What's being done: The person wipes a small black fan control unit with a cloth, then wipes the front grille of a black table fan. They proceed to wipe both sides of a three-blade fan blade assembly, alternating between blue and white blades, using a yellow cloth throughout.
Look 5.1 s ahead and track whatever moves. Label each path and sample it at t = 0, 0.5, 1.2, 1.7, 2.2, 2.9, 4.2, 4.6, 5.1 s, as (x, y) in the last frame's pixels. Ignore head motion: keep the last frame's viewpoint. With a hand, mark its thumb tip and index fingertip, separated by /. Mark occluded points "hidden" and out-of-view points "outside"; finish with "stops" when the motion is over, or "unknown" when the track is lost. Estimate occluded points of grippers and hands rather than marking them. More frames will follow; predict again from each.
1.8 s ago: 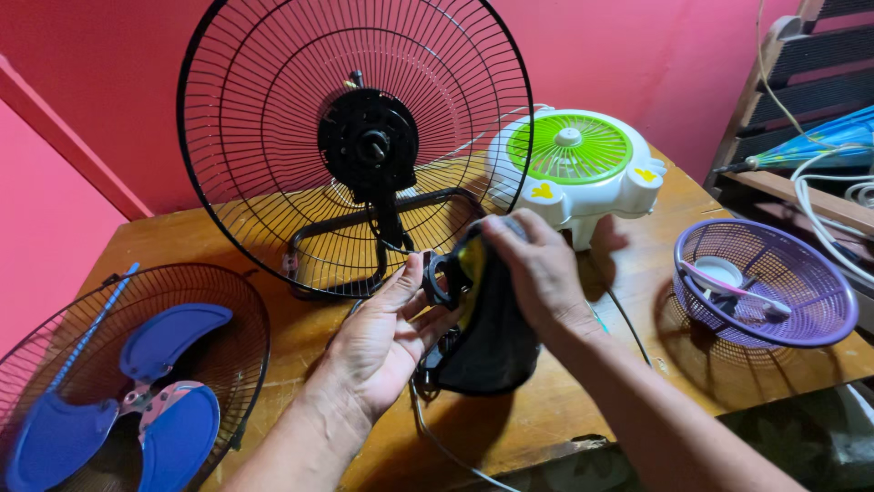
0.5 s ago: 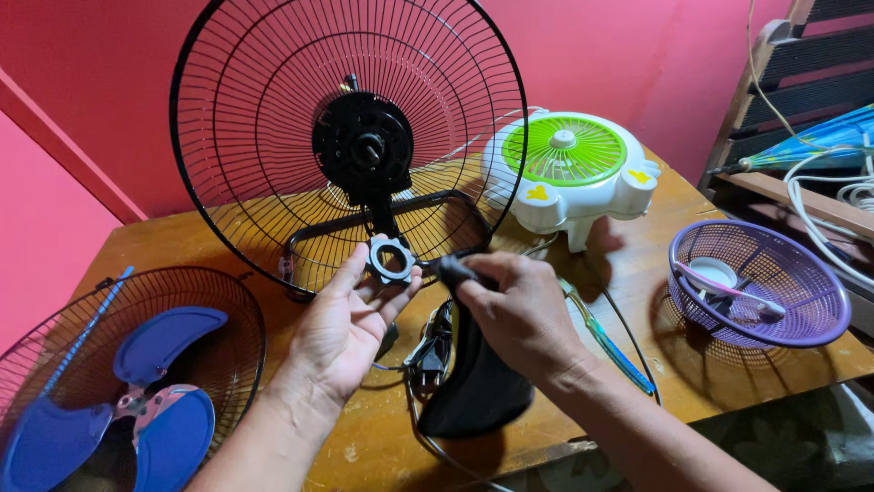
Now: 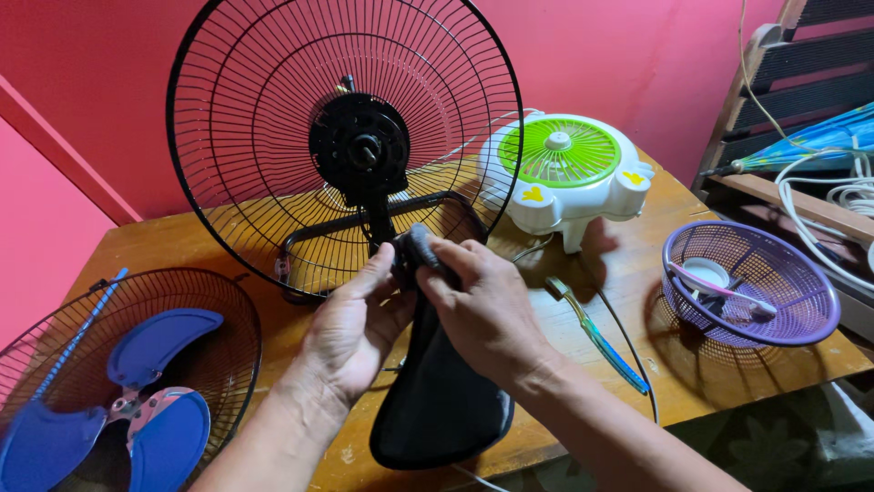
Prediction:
black plastic ring nut: (403, 262) (396, 260) (381, 246) (391, 262) (389, 270) (400, 256) (374, 269) (362, 275) (379, 293)
yellow and dark grey cloth: (440, 376) (446, 383) (464, 364) (445, 385) (443, 380) (450, 361) (424, 369) (416, 308) (445, 422)
left hand: (380, 247)/(403, 250) (372, 243)/(397, 245) (339, 230)/(374, 232) (357, 249)/(386, 240) (365, 253)/(388, 254) (365, 244)/(391, 246) (363, 247)/(394, 244) (347, 242)/(400, 248) (348, 247)/(412, 255)
right hand: (422, 275)/(424, 247) (410, 276)/(405, 240) (448, 304)/(438, 287) (439, 280)/(440, 276) (415, 288)/(404, 263) (448, 278)/(438, 257) (393, 289)/(394, 262) (384, 296)/(382, 264) (394, 307)/(396, 292)

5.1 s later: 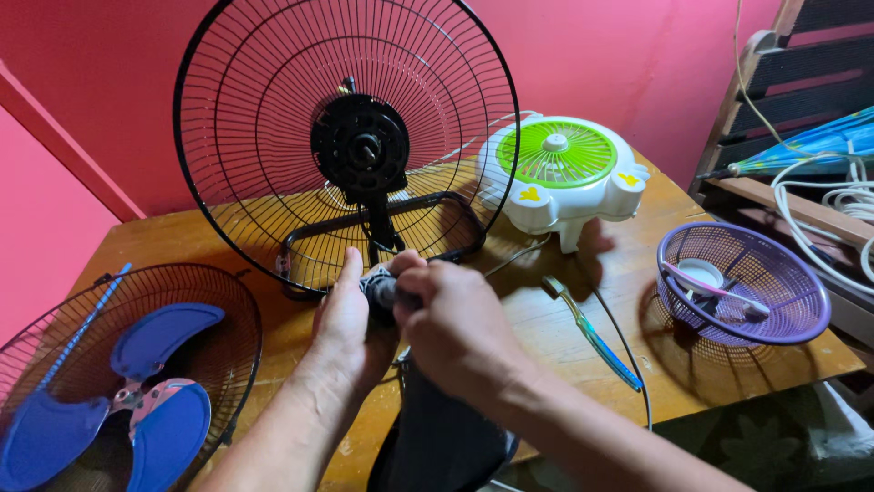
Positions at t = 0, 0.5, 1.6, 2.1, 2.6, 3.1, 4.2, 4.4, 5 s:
black plastic ring nut: (378, 291) (363, 278) hidden (379, 289) (382, 287) (367, 274) (364, 267) (360, 268) (370, 271)
yellow and dark grey cloth: (440, 417) (487, 392) (426, 351) (442, 309) (418, 372) (460, 397) (389, 304) (473, 401) (403, 250)
left hand: (349, 246)/(411, 255) (335, 224)/(398, 234) (409, 257)/(420, 254) (415, 226)/(428, 242) (357, 228)/(418, 243) (332, 215)/(400, 220) (330, 216)/(406, 225) (331, 204)/(402, 213) (332, 213)/(405, 227)
right hand: (392, 303)/(395, 290) (403, 273)/(410, 262) (452, 240)/(443, 245) (494, 193)/(468, 200) (407, 320)/(383, 287) (388, 305)/(366, 270) (395, 333)/(359, 274) (414, 309)/(381, 252) (422, 301)/(382, 240)

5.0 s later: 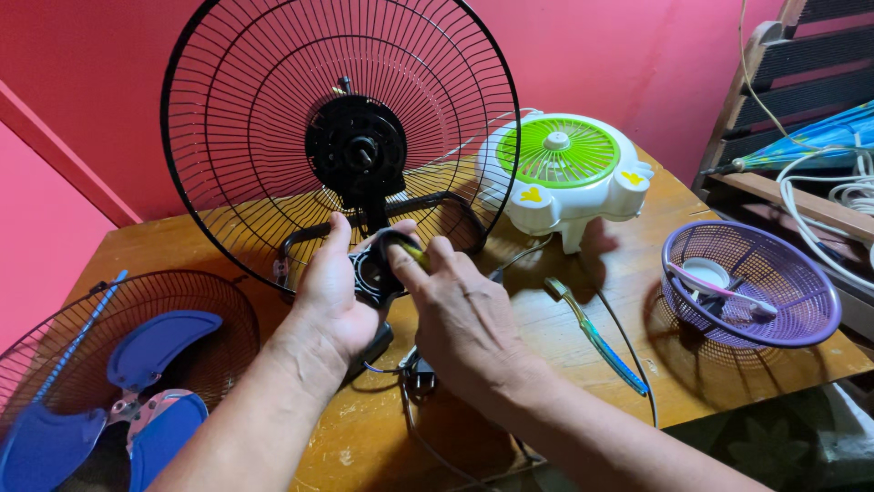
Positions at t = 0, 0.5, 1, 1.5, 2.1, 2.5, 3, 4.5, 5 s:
black plastic ring nut: (373, 273) (371, 271) (373, 271) (368, 284) (381, 282) (372, 284) (362, 287) (399, 280) (402, 279)
yellow and dark grey cloth: (407, 253) (480, 427) (476, 444) (452, 414) (462, 441) (456, 437) (381, 287) (464, 423) (446, 427)
left hand: (333, 214)/(409, 227) (330, 223)/(396, 225) (341, 215)/(407, 226) (346, 224)/(397, 231) (363, 232)/(413, 235) (347, 235)/(417, 246) (334, 229)/(410, 239) (367, 275)/(390, 254) (360, 263)/(394, 252)
right hand: (427, 306)/(386, 243) (428, 315)/(391, 252) (420, 322)/(392, 258) (416, 337)/(396, 294) (417, 333)/(399, 255) (380, 345)/(349, 258) (411, 347)/(363, 270) (406, 280)/(405, 261) (399, 320)/(394, 255)

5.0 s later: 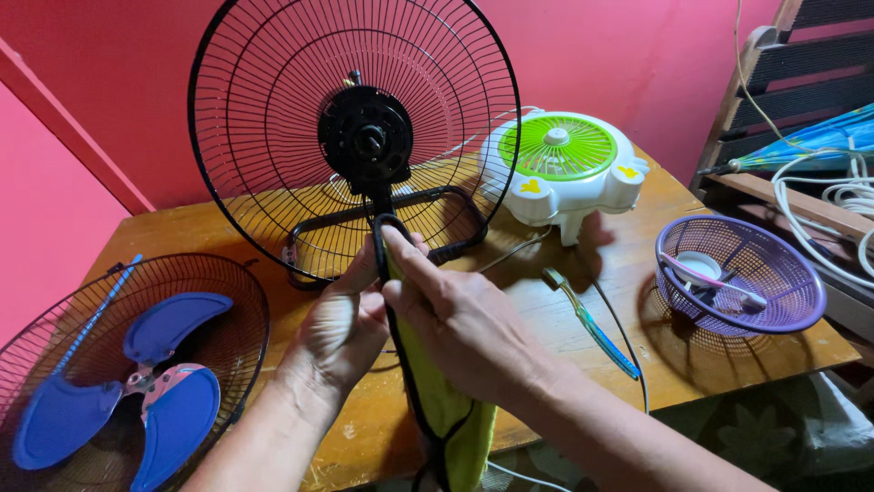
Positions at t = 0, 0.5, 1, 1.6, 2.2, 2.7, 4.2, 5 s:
black plastic ring nut: (404, 259) (407, 259) hidden hidden (421, 253) (410, 243) (365, 132) (366, 133)
yellow and dark grey cloth: (444, 390) (462, 377) (458, 366) (449, 368) (513, 347) (514, 372) stops
left hand: (365, 241)/(397, 233) (373, 247)/(399, 237) (392, 239)/(413, 240) (395, 243)/(404, 235) (397, 229)/(411, 238) (402, 219)/(398, 221) (204, 71)/(228, 114) (190, 66)/(219, 103)
right hand: (401, 293)/(397, 234) (443, 313)/(420, 220) (435, 310)/(417, 222) (413, 312)/(390, 230) (466, 268)/(450, 229) (418, 262)/(411, 213) (353, 155)/(373, 107) (351, 153)/(381, 115)

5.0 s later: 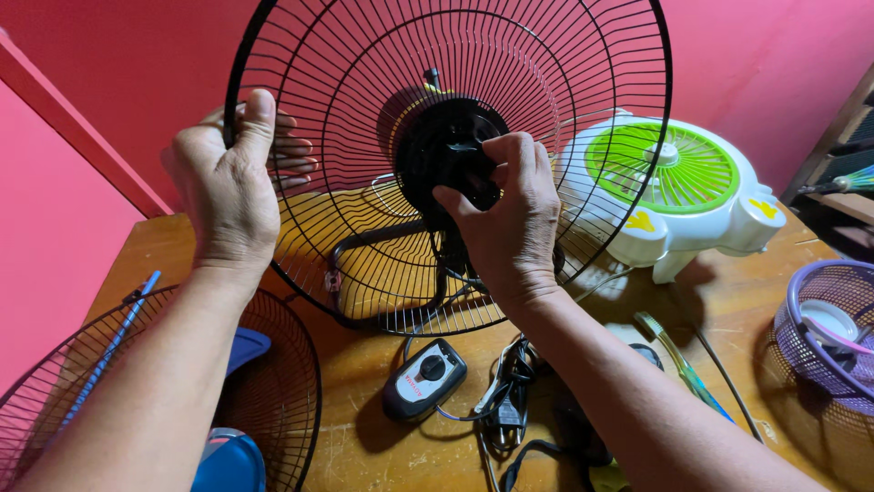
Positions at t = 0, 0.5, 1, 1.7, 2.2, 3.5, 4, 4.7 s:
right hand: (442, 195)/(491, 154) (430, 189)/(498, 175) (442, 199)/(495, 166) (441, 196)/(497, 159) (442, 208)/(496, 157) (443, 208)/(499, 184) (451, 211)/(487, 139) (458, 220)/(483, 180)

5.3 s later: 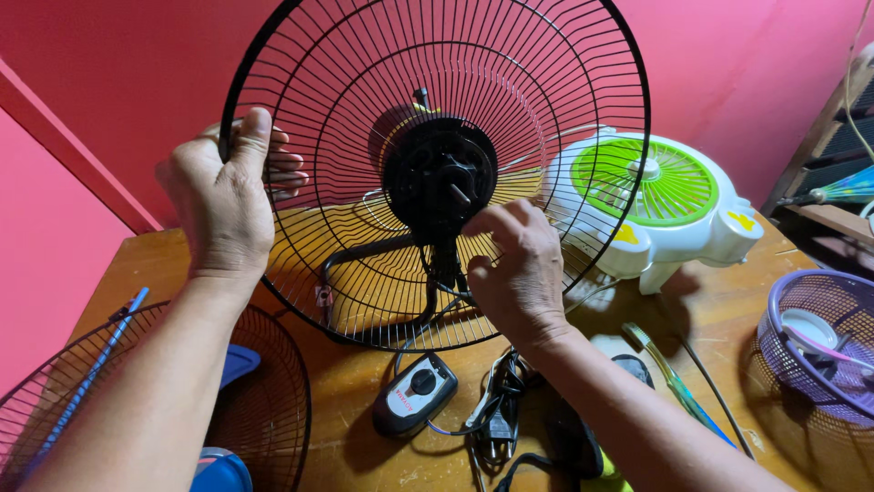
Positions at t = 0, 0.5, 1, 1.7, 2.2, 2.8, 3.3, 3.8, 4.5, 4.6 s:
left hand: (254, 104)/(279, 133) (259, 105)/(282, 135) (256, 103)/(281, 134) (261, 98)/(283, 130) (262, 101)/(283, 134) (267, 100)/(289, 130) (267, 97)/(288, 129) stops
right hand: (481, 255)/(474, 222) (489, 236)/(477, 165) (490, 231)/(485, 165) (478, 243)/(474, 202) (482, 222)/(479, 181) (444, 218)/(482, 177) (430, 211)/(483, 212) (434, 214)/(479, 167) (461, 221)/(454, 159) (460, 223)/(460, 161)

